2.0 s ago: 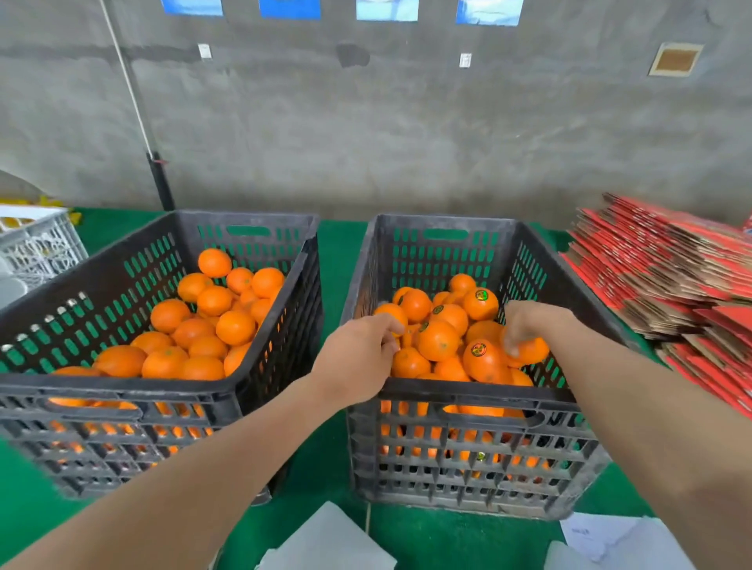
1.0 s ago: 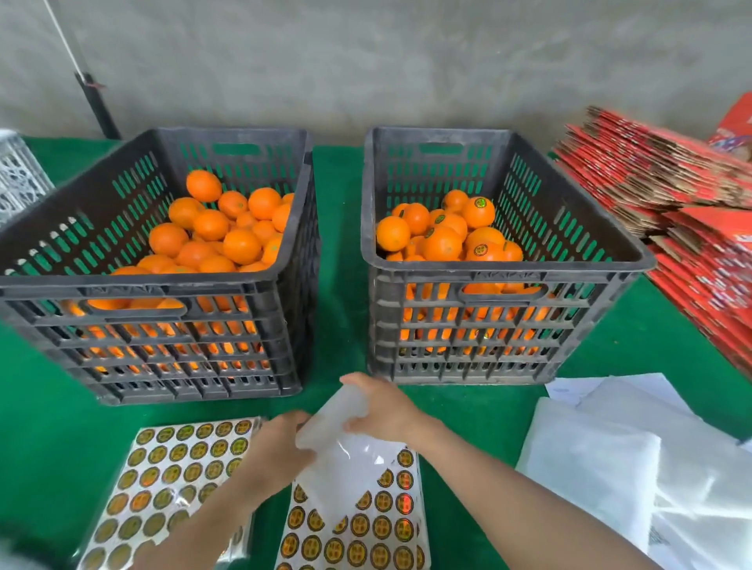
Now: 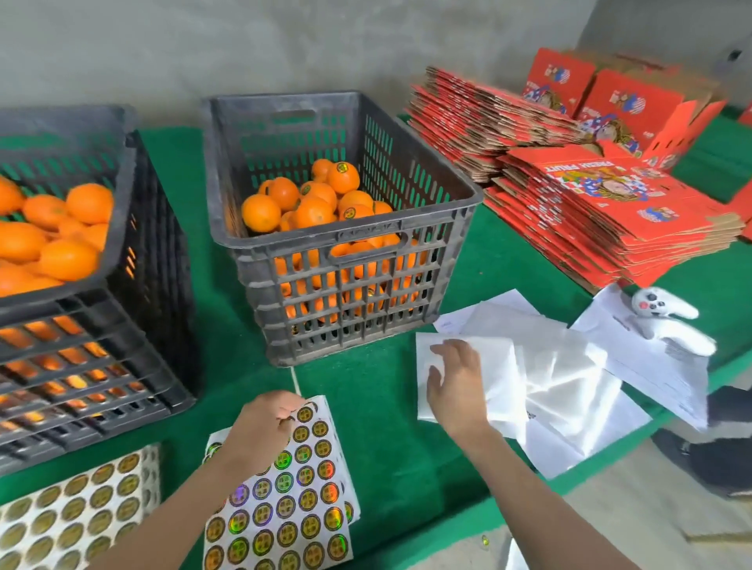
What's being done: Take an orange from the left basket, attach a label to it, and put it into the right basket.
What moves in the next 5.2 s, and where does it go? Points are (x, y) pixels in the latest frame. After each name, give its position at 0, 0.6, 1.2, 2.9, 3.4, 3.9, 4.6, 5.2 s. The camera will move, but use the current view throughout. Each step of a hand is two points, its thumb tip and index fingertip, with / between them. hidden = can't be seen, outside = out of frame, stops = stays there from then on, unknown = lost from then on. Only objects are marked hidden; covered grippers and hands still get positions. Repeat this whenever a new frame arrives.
white backing sheet: (472, 378) (456, 382) stops
sheet of round holographic labels: (276, 494) (278, 480) (233, 486) (193, 462) stops
orange: hidden hidden hidden hidden hidden (28, 195) outside outside
round holographic label: hidden hidden hidden hidden hidden hidden outside (51, 207)
left hand: (285, 420)/(303, 401) (244, 476)/(225, 409) (235, 402)/(223, 409) outside unknown
right hand: (438, 372)/(435, 352) (299, 405)/(295, 398) (254, 419)/(249, 403) (78, 226)/(23, 173) (63, 225)/(13, 143) (66, 203)/(37, 149) outside (40, 192)/(60, 193)

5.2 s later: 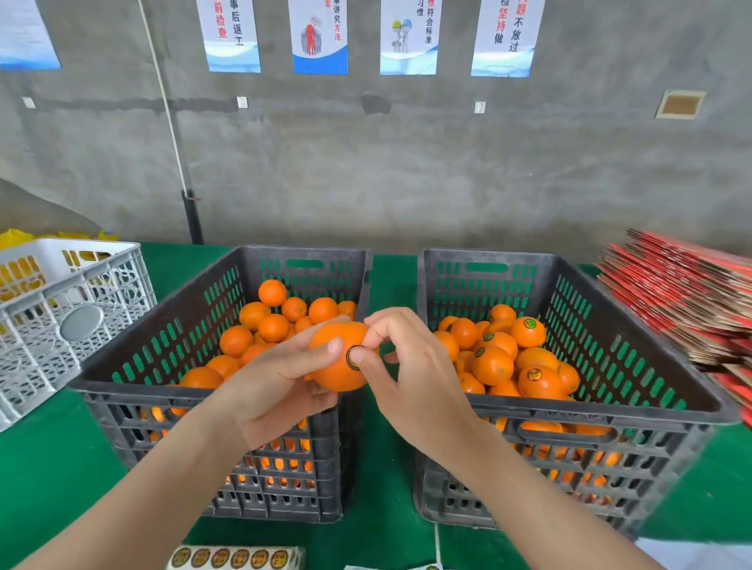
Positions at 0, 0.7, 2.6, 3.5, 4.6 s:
orange: (341, 355) (503, 330) (591, 390) stops
orange: hidden hidden (293, 348) (344, 540) (382, 544)
round holographic label: (355, 357) (518, 324) hidden hidden hidden
left hand: (352, 349)/(366, 321) (472, 329)/(473, 331) (284, 362)/(281, 339) outside/(347, 535) (393, 559)/(396, 536)
right hand: (353, 347)/(363, 349) (491, 356)/(492, 307) (310, 341)/(294, 328) outside (413, 552)/(411, 558)

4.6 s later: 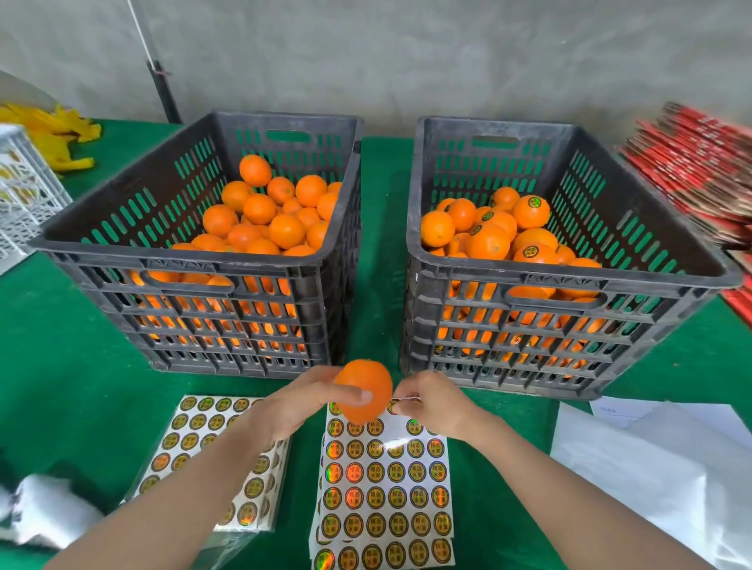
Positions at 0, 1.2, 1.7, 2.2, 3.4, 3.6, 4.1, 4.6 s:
sheet of round holographic labels: (385, 472) (389, 487) (397, 453) (397, 453) (397, 453) (397, 453) (397, 453) hidden
orange: (363, 390) (364, 394) (367, 374) (367, 372) hidden hidden hidden hidden
orange: hidden hidden hidden hidden hidden hidden (221, 254) (231, 267)
round holographic label: hidden (399, 422) (383, 379) (374, 376) hidden hidden hidden hidden
left hand: (371, 399)/(377, 387) (375, 401)/(378, 389) (369, 349)/(388, 362) (370, 356)/(389, 357) (447, 231)/(462, 219) (445, 222)/(457, 203) (248, 218)/(245, 217) (235, 271)/(244, 254)
right hand: (394, 400)/(392, 405) (401, 424)/(399, 433) (381, 376)/(382, 384) (366, 373)/(375, 379) (465, 299)/(446, 276) (474, 213)/(464, 196) (270, 207)/(266, 185) (278, 219)/(270, 203)

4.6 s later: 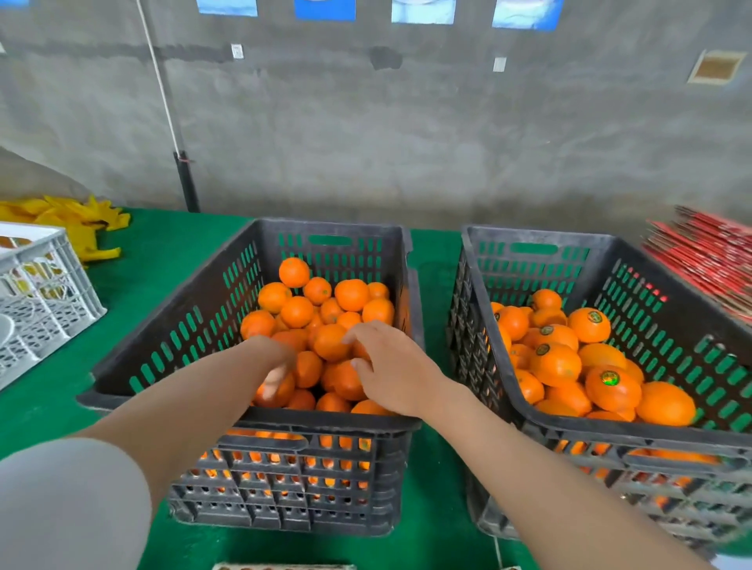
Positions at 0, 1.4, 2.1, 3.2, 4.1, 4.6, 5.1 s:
orange: (274, 385) outside outside outside (642, 361) hidden hidden
round holographic label: hidden hidden outside outside (632, 344) hidden hidden
left hand: (277, 390)/(283, 365) (466, 560)/(448, 546) outside/(440, 562) outside/(481, 547) (552, 355)/(558, 340) (559, 369)/(562, 360) (441, 469)/(462, 453)
right hand: (352, 355)/(340, 334) (490, 558)/(481, 534) outside outside (608, 380)/(606, 335) (592, 407)/(582, 383) outside/(450, 547)

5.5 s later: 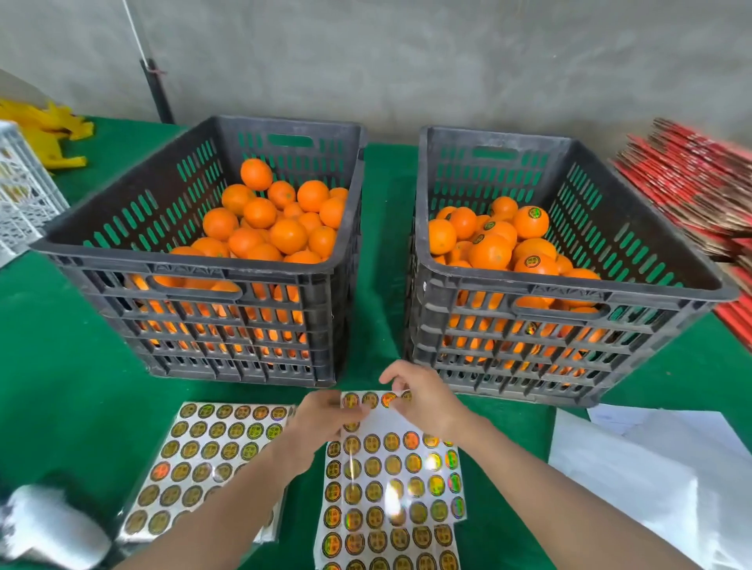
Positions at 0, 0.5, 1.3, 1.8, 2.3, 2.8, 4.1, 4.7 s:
sheet of round holographic labels: (399, 461) (381, 459) (394, 443) stops
orange: hidden hidden hidden hidden (266, 211) (334, 219) (495, 233) (573, 269)
round holographic label: hidden (393, 436) (331, 242) (252, 207) (311, 170) (347, 217) (504, 236) hidden
left hand: (366, 413)/(359, 407) (372, 413)/(371, 418) (310, 315)/(312, 304) (253, 272)/(247, 272) (270, 233)/(277, 186) (331, 189)/(352, 200) (477, 197)/(490, 234) (490, 241)/(494, 230)
right hand: (391, 395)/(380, 377) (378, 444)/(381, 436) (338, 255)/(333, 240) (277, 231)/(251, 201) (317, 186)/(310, 169) (347, 213)/(347, 221) (468, 260)/(498, 186) (572, 304)/(572, 291)

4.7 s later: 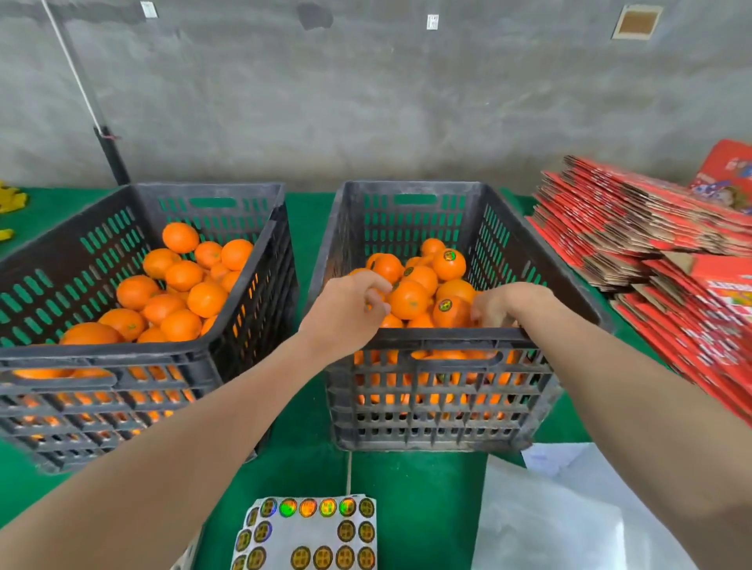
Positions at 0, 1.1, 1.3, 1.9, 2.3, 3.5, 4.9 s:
sheet of round holographic labels: (317, 538) (295, 553) (286, 528) (297, 567) (304, 563) hidden hidden
orange: hidden hidden hidden hidden hidden (181, 252) (192, 327)
round holographic label: hidden hidden hidden (287, 537) (242, 437) hidden (209, 328)
left hand: (382, 296)/(387, 285) (279, 514)/(286, 502) (272, 497)/(289, 484) (284, 512)/(286, 513) (276, 518)/(243, 480) (192, 265)/(207, 240) (154, 337)/(231, 283)
right hand: (486, 346)/(488, 332) (278, 479)/(279, 466) (287, 505)/(290, 488) (297, 536)/(290, 543) (247, 444)/(244, 446) (198, 258)/(185, 223) (210, 318)/(233, 265)

